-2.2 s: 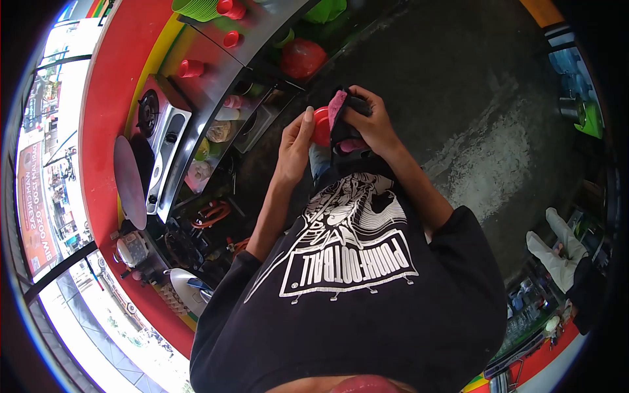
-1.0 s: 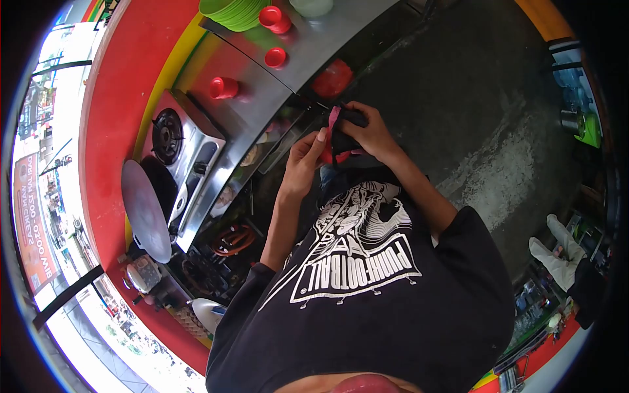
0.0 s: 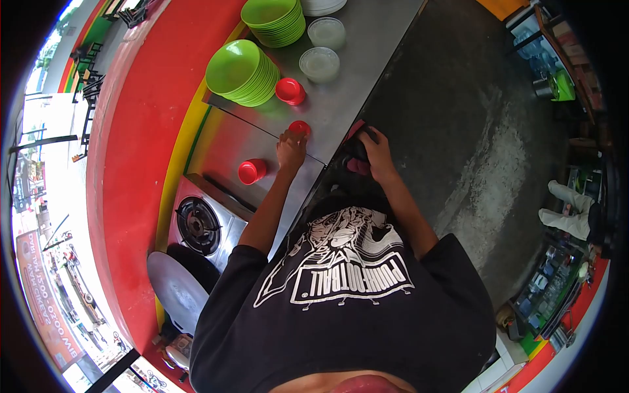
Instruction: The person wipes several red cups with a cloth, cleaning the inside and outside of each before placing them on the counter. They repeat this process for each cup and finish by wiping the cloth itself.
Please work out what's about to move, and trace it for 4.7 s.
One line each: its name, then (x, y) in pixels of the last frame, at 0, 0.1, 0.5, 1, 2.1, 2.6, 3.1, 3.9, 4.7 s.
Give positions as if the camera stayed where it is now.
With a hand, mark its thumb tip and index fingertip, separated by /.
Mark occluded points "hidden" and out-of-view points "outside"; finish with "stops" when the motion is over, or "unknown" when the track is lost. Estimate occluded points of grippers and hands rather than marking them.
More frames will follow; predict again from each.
pink and black cloth: (358, 149) (360, 146) (367, 153) (331, 179) (295, 180) (270, 216) (264, 224) (281, 224) (283, 209)
small red cup: (248, 173) (248, 173) (248, 173) (249, 171) (281, 176) (266, 198) hidden hidden hidden
left hand: (306, 136)/(302, 133) (308, 142)/(303, 136) (301, 146)/(295, 135) (258, 177)/(250, 170) (255, 182)/(274, 174) (244, 202)/(266, 191) (234, 211)/(258, 194) (244, 203)/(272, 194) (255, 184)/(288, 179)
right hand: (358, 132)/(355, 127) (364, 128)/(364, 126) (371, 135)/(369, 132) (329, 163)/(326, 161) (292, 190)/(286, 176) (275, 224)/(259, 208) (275, 240)/(249, 218) (291, 236)/(270, 206) (290, 232)/(272, 199)

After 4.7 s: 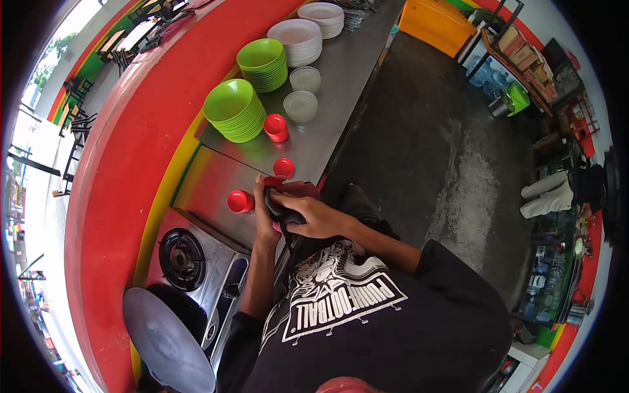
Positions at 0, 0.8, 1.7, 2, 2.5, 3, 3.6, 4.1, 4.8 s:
pink and black cloth: (282, 204) (282, 159) (293, 136) (282, 182) (295, 165) (289, 172) (299, 194) (296, 182) (303, 226)
left hand: (256, 180)/(285, 180) (255, 151)/(279, 144) (266, 146)/(289, 142) (263, 170)/(292, 165) (271, 151)/(292, 148) (258, 160)/(285, 159) (275, 167)/(295, 176) (276, 164)/(286, 154) (288, 188)/(303, 187)
right hand: (289, 229)/(271, 195) (295, 170)/(275, 157) (294, 137)/(295, 122) (293, 201)/(275, 174) (297, 170)/(291, 162) (292, 180)/(285, 168) (296, 211)/(295, 190) (282, 182)/(282, 168) (297, 231)/(286, 214)

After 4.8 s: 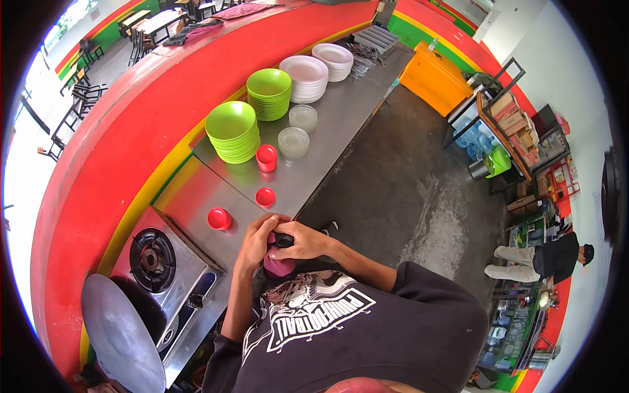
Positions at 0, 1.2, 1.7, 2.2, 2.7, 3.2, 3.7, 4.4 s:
pink and black cloth: (280, 253) (288, 222) (296, 218) (293, 229) (298, 227) (302, 236) (288, 227) (284, 198)
small red cup: hidden hidden hidden (275, 224) (280, 229) (284, 237) (270, 226) (271, 203)
left hand: (273, 218)/(286, 220) (269, 209)/(282, 205) (272, 200)/(274, 219) (263, 214)/(283, 221) (267, 214)/(287, 227) (275, 218)/(289, 235) (261, 221)/(275, 221) (266, 203)/(274, 204)
right hand: (275, 257)/(267, 240) (297, 205)/(287, 197) (297, 228)/(291, 201) (297, 226)/(290, 212) (303, 225)/(292, 213) (304, 236)/(292, 221) (288, 225)/(284, 215) (281, 197)/(283, 190)

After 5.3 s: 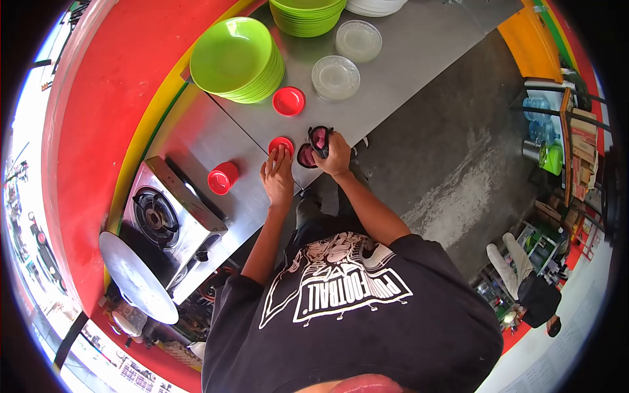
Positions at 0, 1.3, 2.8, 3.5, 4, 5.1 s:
pink and black cloth: (314, 146) (317, 179) (320, 267) (315, 255) (334, 265) (413, 303)
small red cup: (219, 181) (219, 181) (306, 256) (297, 249) (320, 269) (399, 287)
left hand: (289, 161)/(286, 149) (223, 194)/(218, 180) (299, 241)/(295, 256) (278, 242)/(284, 258) (309, 269)/(314, 278) (406, 291)/(421, 283)
right hand: (313, 150)/(325, 137) (321, 181)/(331, 168) (304, 243)/(305, 241) (313, 231)/(307, 227) (339, 246)/(330, 239) (415, 305)/(411, 292)

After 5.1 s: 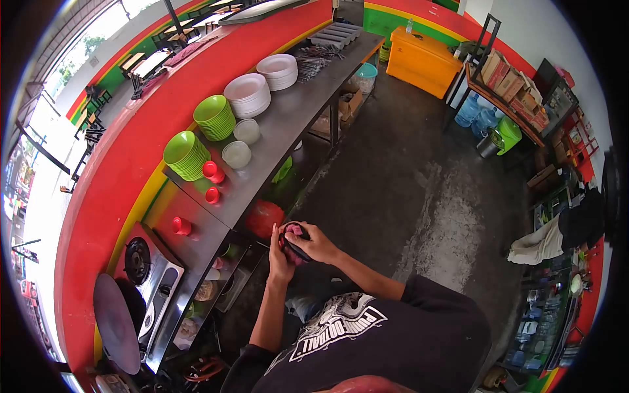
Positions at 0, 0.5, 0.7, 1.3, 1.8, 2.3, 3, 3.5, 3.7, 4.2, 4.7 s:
pink and black cloth: (296, 244) (293, 258) (290, 266) (263, 266) (279, 247) (283, 267) (305, 245) (336, 242) (336, 244) (322, 254) (315, 261)
small red cup: (283, 241) (273, 250) (267, 250) (249, 249) (259, 258) (266, 257) (273, 245) (304, 245) (307, 254) (294, 260) (290, 261)
left hand: (274, 227)/(294, 222) (277, 239)/(283, 236) (271, 243)/(282, 237) (245, 240)/(254, 232) (251, 255)/(258, 239) (262, 252)/(268, 238) (248, 236)/(273, 231) (285, 248)/(300, 241) (283, 252)/(302, 256) (269, 251)/(287, 265) (266, 254)/(286, 261)
right hand: (287, 235)/(283, 230) (284, 261)/(277, 247) (280, 260)/(272, 253) (260, 271)/(256, 256) (281, 240)/(277, 230) (277, 281)/(271, 265) (308, 254)/(301, 233) (318, 250)/(323, 239) (320, 251)/(324, 238) (338, 240)/(318, 236) (323, 253)/(306, 248)

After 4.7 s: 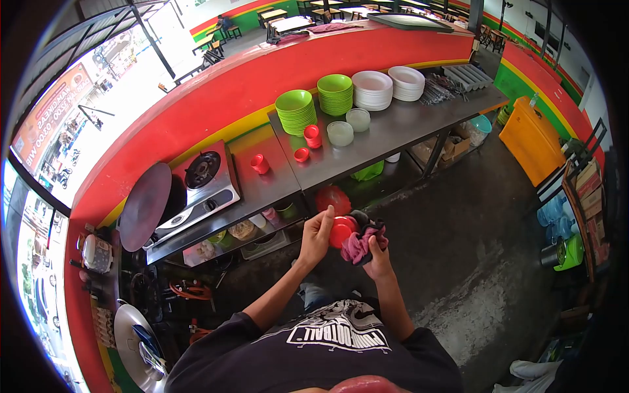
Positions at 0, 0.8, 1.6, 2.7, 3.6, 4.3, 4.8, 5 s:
pink and black cloth: (363, 241) (353, 249) (327, 228) (312, 163) (311, 163) (312, 163) (248, 162) (237, 155)
small red cup: (341, 232) (338, 249) (312, 226) (301, 152) stops
small red cup: (258, 162) (258, 162) (258, 162) (258, 162) (258, 162) (240, 157) (242, 171) (230, 164)
left hand: (328, 209)/(339, 227) (342, 224)/(336, 245) (307, 210)/(316, 229) (297, 152)/(297, 150) (262, 151)/(256, 145) (228, 148)/(239, 153) (228, 157)/(236, 169) (215, 152)/(223, 164)
right hand: (374, 238)/(363, 226) (352, 229)/(351, 237) (325, 214)/(323, 220) (313, 160)/(317, 161) (313, 159)/(317, 160) (312, 157)/(318, 159) (246, 154)/(245, 156) (232, 147)/(233, 150)

